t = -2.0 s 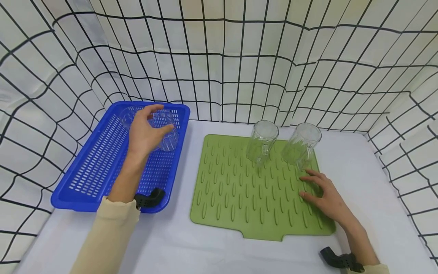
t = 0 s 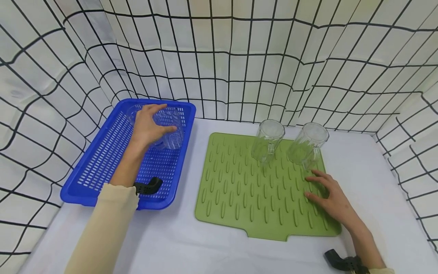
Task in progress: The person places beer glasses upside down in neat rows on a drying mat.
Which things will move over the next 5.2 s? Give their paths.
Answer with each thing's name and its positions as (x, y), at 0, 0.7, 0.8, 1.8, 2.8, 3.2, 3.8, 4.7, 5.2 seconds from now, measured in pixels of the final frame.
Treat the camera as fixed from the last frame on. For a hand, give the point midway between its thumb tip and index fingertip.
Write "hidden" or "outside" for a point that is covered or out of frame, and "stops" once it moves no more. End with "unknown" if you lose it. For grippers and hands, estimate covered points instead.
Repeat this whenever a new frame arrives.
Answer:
clear glass beer mug with handle: (170, 129) (169, 129) (169, 129) (165, 126) (161, 112) (165, 107) (181, 108) (193, 112) (199, 113)
left hand: (163, 117) (164, 119) (164, 119) (161, 116) (143, 103) (145, 100) (160, 103) (169, 108) (174, 107)

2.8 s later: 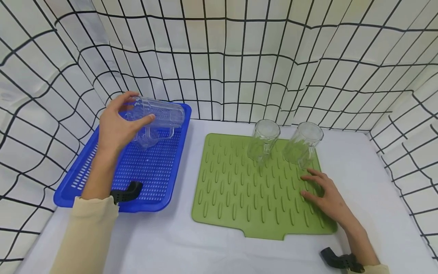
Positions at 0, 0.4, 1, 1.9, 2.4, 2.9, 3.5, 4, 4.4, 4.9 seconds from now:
clear glass beer mug with handle: (156, 113) (160, 108) (176, 109) (188, 113) (194, 114) (200, 112) (211, 112) (218, 115) (222, 117) (228, 120)
left hand: (138, 105) (140, 102) (155, 104) (164, 109) (169, 108) (174, 109) (184, 107) (191, 110) (195, 113) (202, 116)

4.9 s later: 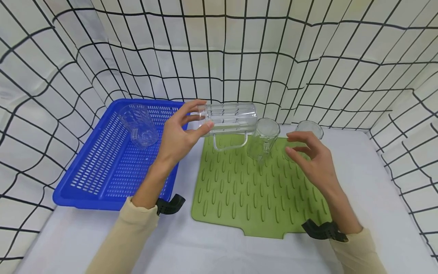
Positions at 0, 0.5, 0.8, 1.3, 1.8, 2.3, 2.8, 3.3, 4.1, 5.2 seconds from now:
clear glass beer mug with handle: (228, 119) (235, 120) (240, 123) (247, 126) (249, 128) (250, 130) (248, 129) (248, 124) (248, 120) (243, 119)
left hand: (201, 114) (208, 116) (214, 117) (218, 121) (220, 123) (220, 122) (218, 121) (214, 122) (212, 140) (210, 158)
right hand: (279, 144) (270, 137) (268, 134) (265, 131) (264, 131) (264, 132) (264, 130) (263, 125) (258, 119) (247, 114)

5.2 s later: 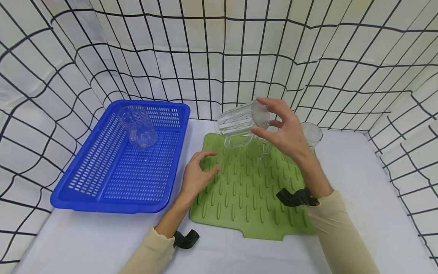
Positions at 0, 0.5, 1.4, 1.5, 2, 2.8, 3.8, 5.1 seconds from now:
clear glass beer mug with handle: (242, 120) (240, 122) (232, 129) (231, 130) (229, 132) (226, 135) stops
left hand: (210, 160) (210, 165) (211, 172) stops
right hand: (246, 116) (241, 117) (225, 123) (224, 123) (220, 124) (215, 126) (212, 125) (233, 119)

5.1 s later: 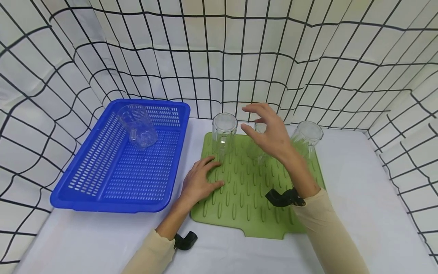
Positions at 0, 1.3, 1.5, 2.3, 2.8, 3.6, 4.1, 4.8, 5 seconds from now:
right hand: (234, 118) (269, 141) (275, 144) (285, 157) (291, 165) (298, 175) (299, 180) (297, 183) (295, 185)

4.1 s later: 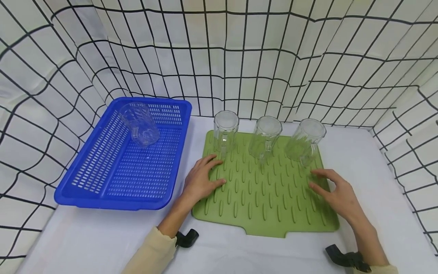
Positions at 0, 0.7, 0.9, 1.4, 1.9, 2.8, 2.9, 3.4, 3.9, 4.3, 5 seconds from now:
left hand: (215, 170) (214, 169) (211, 165) (204, 155) (204, 148) (190, 126) (186, 124) (172, 117) (166, 112) (154, 107) (143, 107)
right hand: (302, 178) (299, 181) (297, 184) (296, 187) stops

